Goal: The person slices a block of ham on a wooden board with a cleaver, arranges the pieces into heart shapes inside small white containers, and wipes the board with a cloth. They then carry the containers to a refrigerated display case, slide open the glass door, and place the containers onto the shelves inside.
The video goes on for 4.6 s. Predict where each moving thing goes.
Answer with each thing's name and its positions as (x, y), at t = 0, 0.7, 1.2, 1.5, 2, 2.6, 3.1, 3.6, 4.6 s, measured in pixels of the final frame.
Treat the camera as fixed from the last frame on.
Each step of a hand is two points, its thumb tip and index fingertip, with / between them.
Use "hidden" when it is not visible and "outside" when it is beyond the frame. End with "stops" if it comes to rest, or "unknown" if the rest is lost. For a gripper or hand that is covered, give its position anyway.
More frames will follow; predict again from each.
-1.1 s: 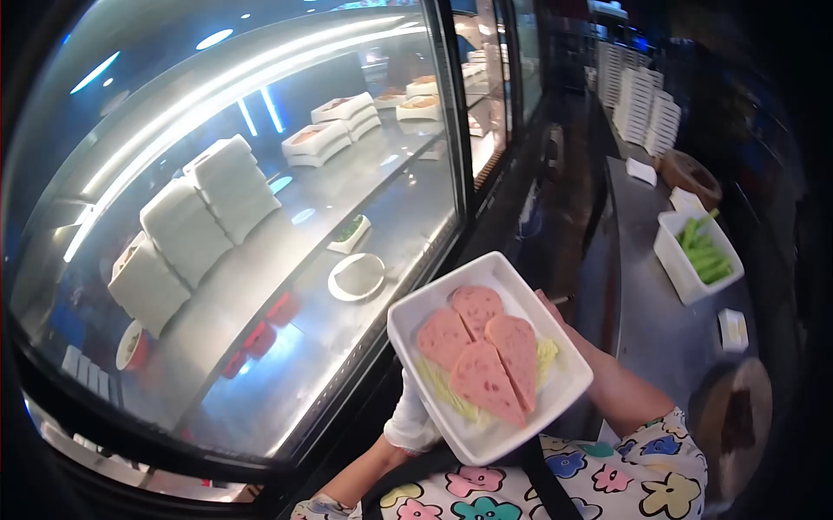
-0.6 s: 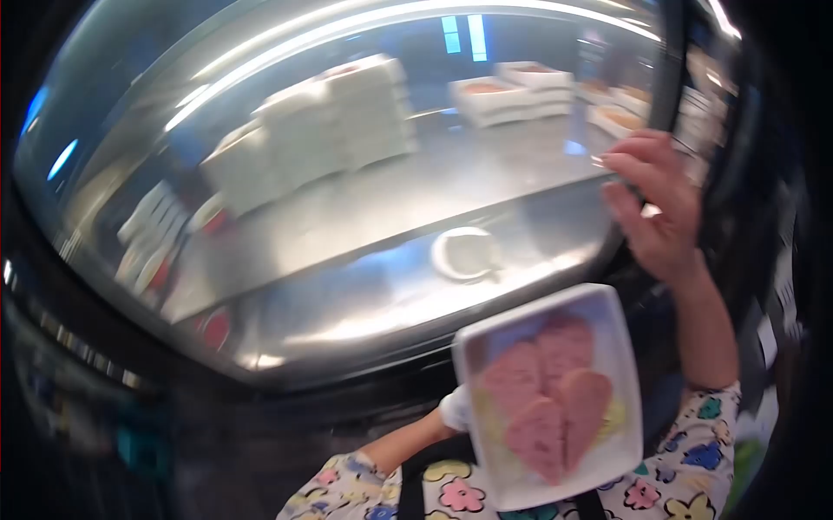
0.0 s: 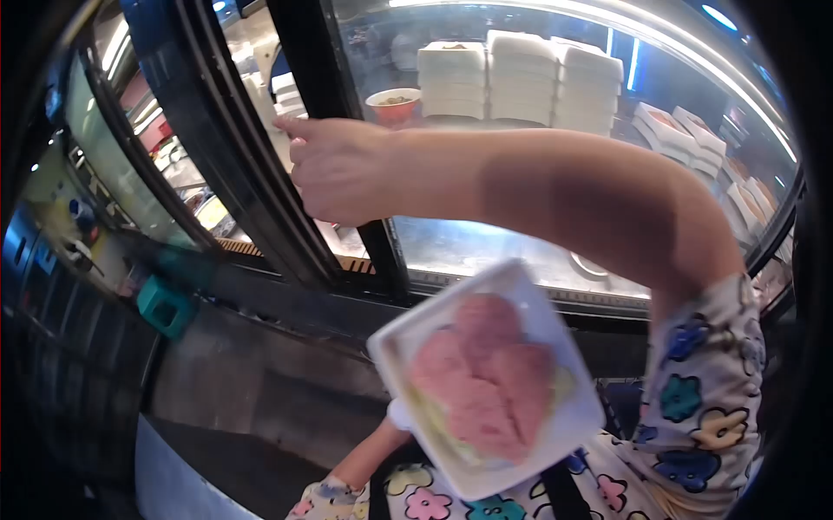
stack of white containers with ham slices: (485, 380) (403, 427) (447, 311) (511, 217) (674, 145) (659, 139) (675, 136) (658, 128) (636, 89)
black-framed sliding glass door: (553, 136) (613, 159) (766, 204) (784, 236) (784, 236) (784, 236) (784, 236) (784, 236) hidden
left hand: (419, 359)/(468, 349) (452, 286)/(493, 279) (444, 160)/(482, 157) (501, 155)/(528, 158) (645, 133)/(649, 133) (639, 101)/(643, 124) (684, 130)/(682, 86) (663, 118)/(658, 85) (639, 111)/(636, 71)
right hand: (343, 207)/(348, 192) (392, 212)/(391, 181) (679, 231)/(688, 221) (700, 247)/(668, 191) (723, 166)/(697, 143) (695, 130)/(681, 141) (647, 175)/(694, 167) (644, 160)/(682, 149) (623, 119)/(636, 108)

